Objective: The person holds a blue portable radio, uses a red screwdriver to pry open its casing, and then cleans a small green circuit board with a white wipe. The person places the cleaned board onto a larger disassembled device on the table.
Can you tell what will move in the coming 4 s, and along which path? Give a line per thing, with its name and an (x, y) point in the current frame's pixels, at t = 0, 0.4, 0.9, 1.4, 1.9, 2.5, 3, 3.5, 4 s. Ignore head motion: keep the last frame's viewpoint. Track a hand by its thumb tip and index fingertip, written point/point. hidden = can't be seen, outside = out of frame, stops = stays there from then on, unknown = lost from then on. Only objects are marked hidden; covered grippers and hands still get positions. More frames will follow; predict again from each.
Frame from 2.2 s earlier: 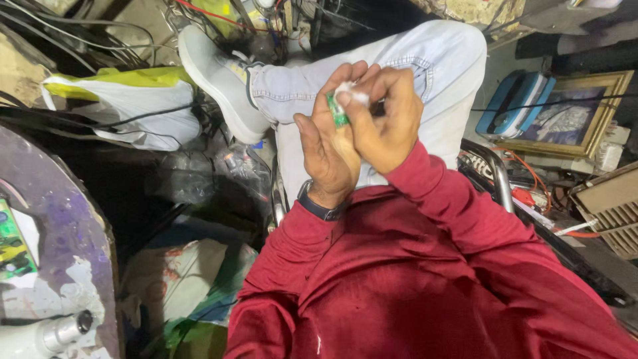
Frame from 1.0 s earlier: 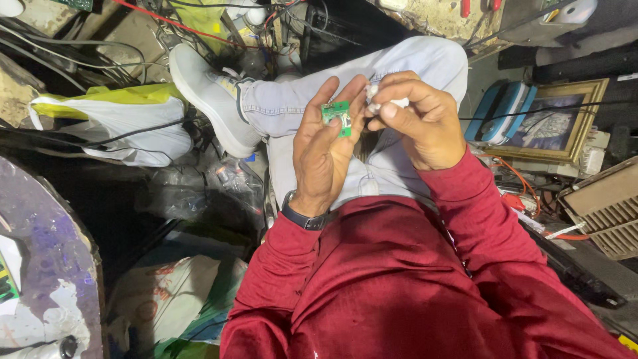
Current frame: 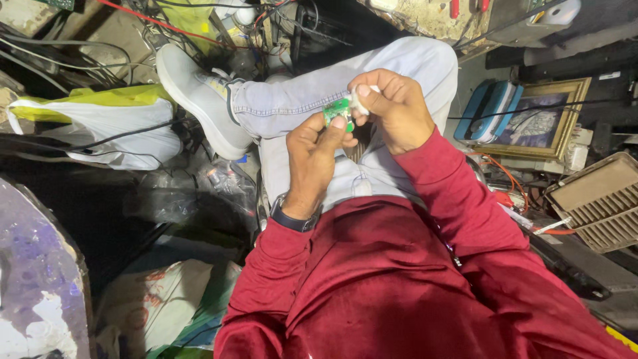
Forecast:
small green circuit board: (338, 111) (338, 110) (342, 115) (335, 119) (352, 142) (345, 122) stops
crumpled white wipe: (363, 98) (387, 78) (362, 89) (348, 107) (348, 108) (385, 112) (373, 123) (362, 108) (390, 114)
left hand: (342, 119)/(350, 115) (343, 118)/(348, 113) (347, 121)/(343, 99) (345, 125)/(345, 109) (350, 146)/(352, 133) (340, 124)/(343, 106) (344, 127)/(340, 116) (344, 129)/(337, 117) (342, 125)/(336, 107)
right hand: (361, 85)/(354, 86) (381, 79)/(377, 72) (359, 100)/(358, 83) (345, 114)/(341, 103) (354, 112)/(351, 104) (386, 114)/(381, 105) (362, 124)/(360, 117) (365, 114)/(357, 117) (399, 105)/(384, 111)

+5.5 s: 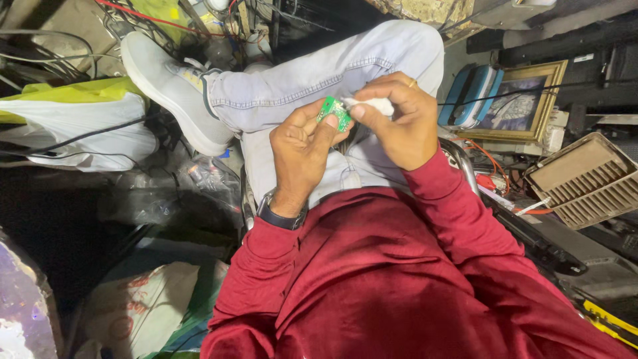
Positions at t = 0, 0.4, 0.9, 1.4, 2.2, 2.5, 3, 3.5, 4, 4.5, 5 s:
small green circuit board: (335, 113) (329, 113) (336, 112) (335, 110) (339, 125) (333, 126) (336, 126) (338, 114) stops
crumpled white wipe: (373, 106) (357, 105) (379, 107) (366, 115) (369, 124) (359, 126) (362, 127) (402, 115) (378, 123) (353, 112) (394, 118)
left hand: (334, 119)/(333, 100) (333, 120)/(330, 99) (330, 117)/(327, 95) (340, 127)/(335, 96) (344, 143)/(338, 103) (338, 144)/(331, 104) (338, 145)/(331, 104) (334, 126)/(335, 95) (341, 129)/(339, 100) (337, 127)/(336, 99) (336, 126)/(336, 98)
right hand: (353, 109)/(359, 98) (340, 105)/(344, 101) (367, 103)/(366, 100) (348, 110)/(351, 103) (351, 121)/(353, 114) (346, 120)/(348, 115) (352, 123)/(353, 119) (384, 112)/(384, 101) (355, 119)/(360, 106) (355, 127)/(356, 116) (377, 116)/(373, 105)

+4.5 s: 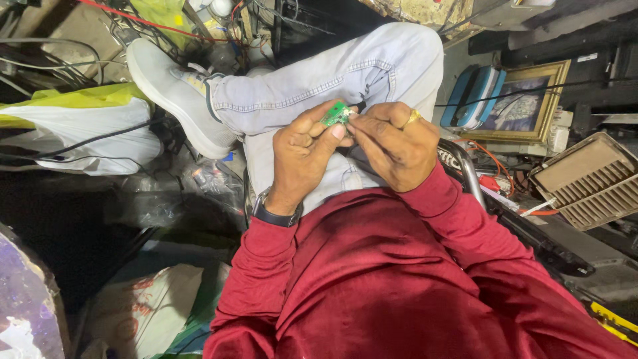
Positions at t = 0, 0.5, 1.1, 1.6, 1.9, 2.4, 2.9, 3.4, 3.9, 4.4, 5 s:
small green circuit board: (338, 115) (341, 116) (345, 118) (344, 119) (342, 123) (348, 122) (338, 118) (339, 119) (342, 120) stops
crumpled white wipe: (355, 113) (396, 119) (392, 133) (386, 110) (384, 114) (374, 116) (395, 103) (385, 116) (388, 109) (392, 121) (391, 114)
left hand: (339, 128)/(338, 100) (339, 127)/(338, 99) (348, 131)/(345, 106) (348, 130)/(345, 108) (345, 130)/(344, 109) (339, 132)/(345, 112) (339, 128)/(335, 106) (342, 130)/(339, 107) stops
right hand: (357, 128)/(358, 117) (379, 117)/(375, 106) (366, 125)/(365, 116) (365, 113)/(397, 98) (360, 116)/(389, 100) (359, 116)/(382, 103) (373, 101)/(398, 87) (361, 116)/(374, 104) (371, 113)/(390, 96) (369, 118)/(362, 113) (375, 111)/(374, 113)

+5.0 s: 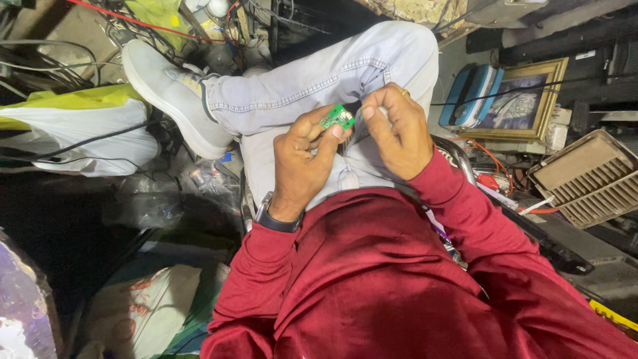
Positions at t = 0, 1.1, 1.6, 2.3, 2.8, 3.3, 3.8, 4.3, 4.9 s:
small green circuit board: (337, 117) (310, 102) (308, 97) outside outside outside outside outside outside
crumpled white wipe: (384, 113) hidden outside stops
left hand: (339, 129)/(335, 106) (314, 108)/(309, 88) (309, 102)/(303, 77) outside outside outside outside outside outside
right hand: (367, 110)/(367, 112) outside outside outside unknown

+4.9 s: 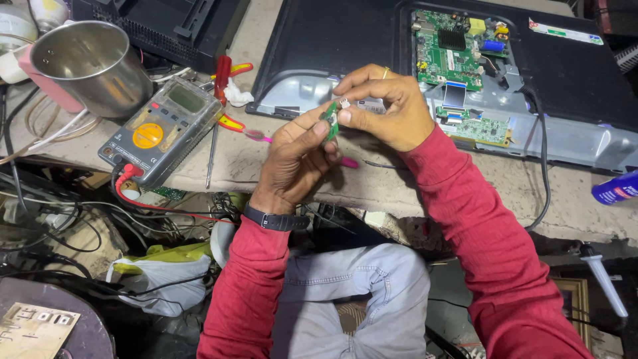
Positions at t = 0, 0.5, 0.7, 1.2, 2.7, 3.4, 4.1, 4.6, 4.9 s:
small green circuit board: (330, 120) (337, 127) (337, 127) (336, 127) (320, 97) (323, 115) stops
black and white ribbon cable: (357, 106) (360, 112) (355, 112) (352, 113) (360, 91) (376, 117) stops
left hand: (321, 124)/(337, 102) (331, 130)/(339, 102) (333, 132)/(339, 105) (333, 131)/(335, 103) (326, 108)/(316, 81) (327, 121)/(321, 94) (333, 124)/(327, 99) (332, 124)/(325, 94) (332, 126)/(323, 96)
right hand: (343, 118)/(339, 103) (350, 96)/(348, 96) (352, 95)/(350, 94) (354, 91)/(349, 92) (365, 92)/(363, 81) (349, 113)/(377, 85) (350, 117)/(375, 88) (348, 116)/(371, 89) (344, 121)/(363, 93)

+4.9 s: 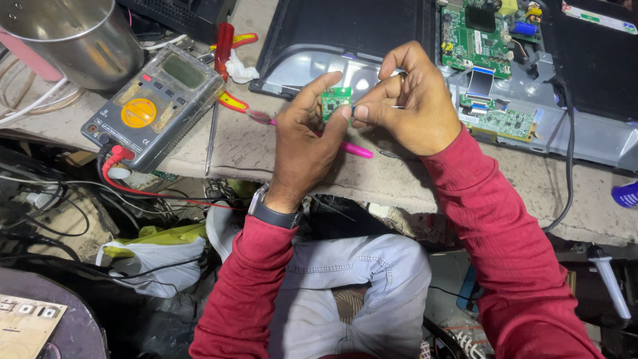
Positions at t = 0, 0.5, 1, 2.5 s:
small green circuit board: (336, 102) (301, 99) (363, 130) (525, 178)
black and white ribbon cable: (397, 106) (372, 111) (451, 139) (536, 119)
left hand: (347, 111)/(339, 76) (313, 105)/(279, 68) (370, 137)/(356, 103) (531, 178)/(524, 163)
right hand: (361, 106)/(384, 75) (356, 134)/(370, 88) (456, 152)/(456, 128) (560, 75)/(554, 74)

